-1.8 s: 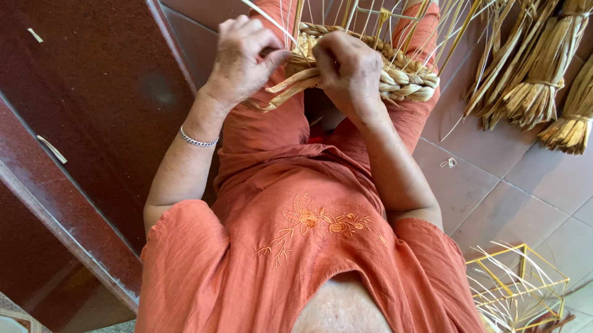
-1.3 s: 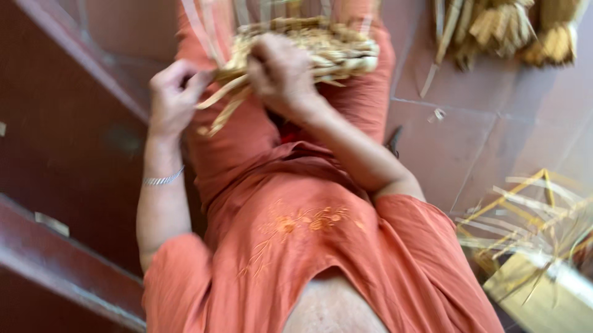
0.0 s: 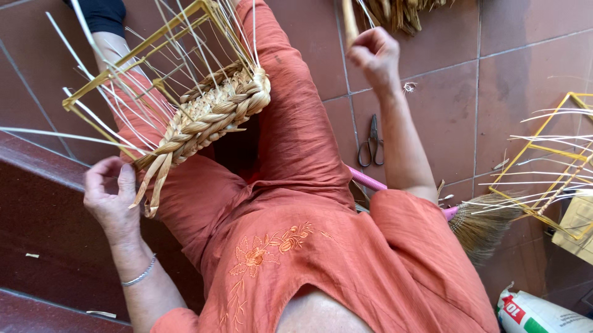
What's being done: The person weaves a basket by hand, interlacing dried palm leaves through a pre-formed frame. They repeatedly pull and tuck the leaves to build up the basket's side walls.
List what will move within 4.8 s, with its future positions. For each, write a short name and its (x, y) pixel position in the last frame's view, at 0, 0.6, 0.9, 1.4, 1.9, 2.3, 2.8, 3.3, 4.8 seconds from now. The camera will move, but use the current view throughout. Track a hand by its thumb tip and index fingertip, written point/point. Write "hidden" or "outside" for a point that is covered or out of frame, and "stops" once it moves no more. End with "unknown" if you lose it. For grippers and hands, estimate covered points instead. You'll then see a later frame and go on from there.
woven basket on wire frame: (195, 106) (196, 103) (179, 93) (153, 90) (156, 90) (198, 85) (195, 99) (199, 80) (188, 82)
dried palm leaf strand: (349, 20) (43, 237) (42, 229) (67, 211) (65, 163) (62, 181) (48, 208) (123, 237) (115, 236)
left hand: (126, 166)/(118, 164) (161, 196)/(161, 178) (105, 164)/(77, 150) (153, 109)/(140, 114) (166, 115)/(148, 110) (163, 169)/(164, 165) (118, 154)/(111, 156) (138, 112)/(137, 94) (148, 142)/(150, 145)
right hand: (351, 43)/(352, 37) (215, 185)/(216, 184) (191, 119)/(179, 113) (159, 113)/(153, 110) (161, 93)/(153, 83) (160, 140)/(155, 125) (143, 139)/(137, 121) (153, 109)/(159, 108) (158, 102)/(144, 95)

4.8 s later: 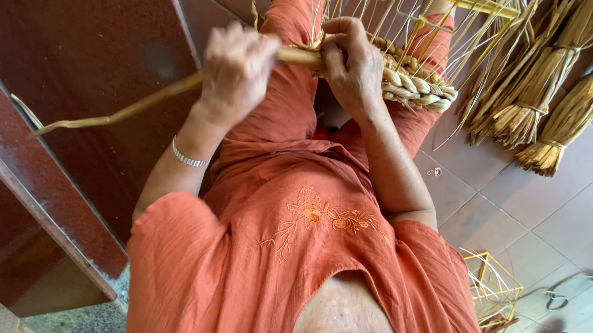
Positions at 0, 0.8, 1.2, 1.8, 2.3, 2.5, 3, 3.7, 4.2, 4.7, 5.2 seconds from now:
woven basket on wire frame: (385, 65) (386, 12) (360, 7) (360, 42) (353, 37) (356, 36) (360, 39) (355, 39) (353, 38) (363, 39) (353, 37)
dried palm leaf strand: (167, 93) outside (418, 38) (394, 25) (341, 1) outside (339, 14) (319, 24) (319, 25) (317, 21) (304, 26)
left hand: (274, 50)/(271, 53) (266, 28)/(260, 10) outside (305, 37)/(327, 12) (446, 47)/(457, 40) (429, 53)/(432, 53) (398, 55)/(398, 48) (406, 116)/(424, 82) (394, 50)/(397, 56) (423, 84)/(437, 78) (424, 42)/(422, 41)
right hand: (334, 42)/(333, 27) outside (483, 24)/(496, 9) (447, 71)/(455, 59) (444, 67)/(447, 63) (442, 64)/(443, 62) (433, 67)/(438, 70) (433, 55)/(447, 53) (423, 78)/(428, 64) (430, 61)/(431, 60) (427, 65)/(431, 57)

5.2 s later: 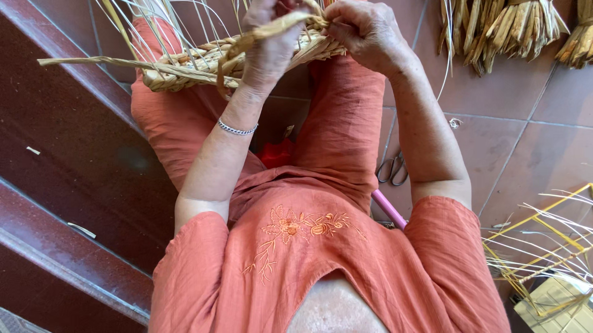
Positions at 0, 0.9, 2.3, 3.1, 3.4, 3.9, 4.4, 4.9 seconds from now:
woven basket on wire frame: (236, 51) (229, 51) (220, 46) (221, 45) (203, 37) (230, 55) (245, 48) (248, 45)
dried palm leaf strand: (181, 72) (215, 89) (257, 72) (227, 30) (214, 51) (178, 73) (249, 67) (194, 76)
left hand: (308, 10)/(306, 10) (279, 46)/(278, 35) (222, 82)/(219, 79) (256, 40)/(249, 37) (276, 91)/(273, 85) (260, 64)/(264, 60) (230, 83)/(215, 86) (285, 89)/(282, 80)
right hand: (329, 28)/(326, 18) (318, 34)/(319, 34) (279, 76)/(277, 66) (270, 58)/(271, 50) (271, 49)/(272, 38) (301, 42)/(304, 39) (304, 28)/(318, 29) (303, 29)/(296, 28)

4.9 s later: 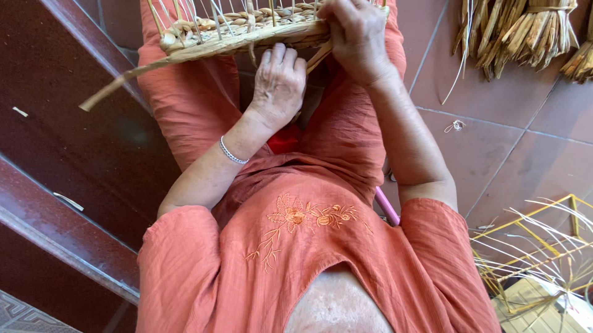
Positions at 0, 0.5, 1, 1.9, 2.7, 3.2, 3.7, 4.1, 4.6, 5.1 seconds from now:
woven basket on wire frame: (269, 23) (272, 18) (263, 20) (272, 28) (273, 22) (273, 22) (292, 18) stops
dried palm leaf strand: (208, 49) (112, 67) (203, 55) (305, 60) hidden hidden hidden hidden hidden hidden
left hand: (299, 74)/(298, 65) (258, 42)/(241, 18) outside (277, 58)/(280, 55) (266, 42)/(264, 37) (300, 7)/outside (220, 90)/(245, 87) (262, 127)/(273, 116) (270, 117)/(278, 110) (283, 122)/(289, 116)
right hand: (328, 13)/(323, 11) (321, 31)/(322, 19) (326, 21)/(325, 12) (314, 17)/(322, 16) (311, 38)/(308, 18) (315, 31)/(308, 14) (442, 41)/(449, 35) (453, 69)/(477, 49) (451, 52)/(461, 44) (489, 39)/(494, 46)

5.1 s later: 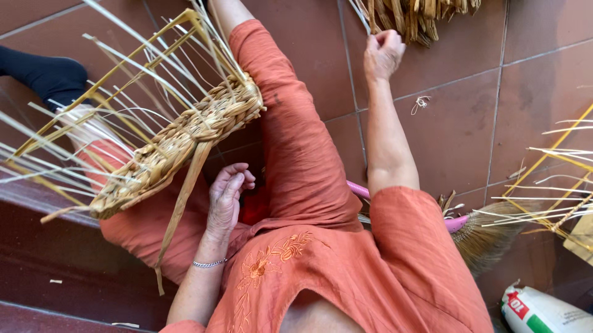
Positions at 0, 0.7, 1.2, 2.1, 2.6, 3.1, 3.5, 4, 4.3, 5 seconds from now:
woven basket on wire frame: (162, 130) (162, 130) (169, 128) (165, 127) (176, 120) (171, 119) (178, 114) (186, 110) (188, 108) (172, 113)
dried palm leaf strand: (372, 17) (281, 140) (80, 324) (133, 159) (138, 158) (126, 163) (142, 181) (131, 190) stops
left hand: (240, 176)/(244, 168) (225, 193)/(230, 185) (26, 265)/(5, 269) (215, 98)/(205, 97) (208, 147)/(199, 149) (181, 103)/(180, 95) (192, 109)/(199, 109) (157, 116)/(153, 110) (185, 148)/(177, 142) (185, 141)/(178, 138)
right hand: (371, 19)/(378, 23) (297, 149)/(298, 146) (227, 81)/(215, 70) (228, 102)/(224, 103) (212, 81)/(195, 81) (207, 98)/(193, 90) (208, 91)/(204, 87) (202, 97)/(210, 95) (195, 90)/(212, 89) (201, 128)/(177, 114)

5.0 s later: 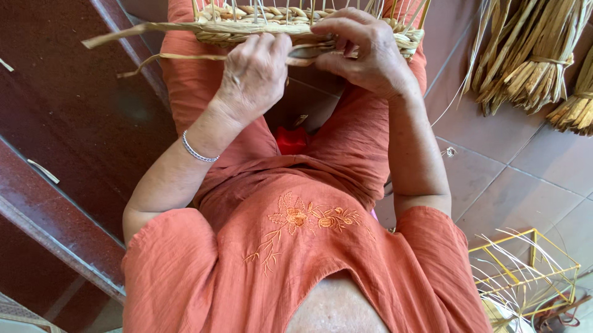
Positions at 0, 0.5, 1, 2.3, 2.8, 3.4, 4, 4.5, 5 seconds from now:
woven basket on wire frame: (301, 23) (303, 26) (304, 25) (297, 28) (298, 30) (311, 33) (311, 33) (311, 33) (311, 24)
dried palm leaf strand: (208, 57) (157, 17) (209, 6) (287, 9) (268, 27) outside (162, 59) (226, 59) (226, 47)
dried palm leaf strand: hidden hidden hidden hidden hidden hidden (492, 95) (400, 87) (51, 102)
left hand: (280, 54)/(281, 47) (285, 23)/(279, 10) (302, 5)/outside (253, 13)/(255, 46) (257, 46)/(249, 50) (76, 48)/(116, 53) (145, 75)/(139, 71) (320, 142)/(338, 131) (59, 79)/(37, 66)
right hand: (324, 55)/(322, 28) (329, 12)/outside (320, 8)/(320, 5) (319, 28)/(319, 6) (388, 41)/(392, 35) unknown

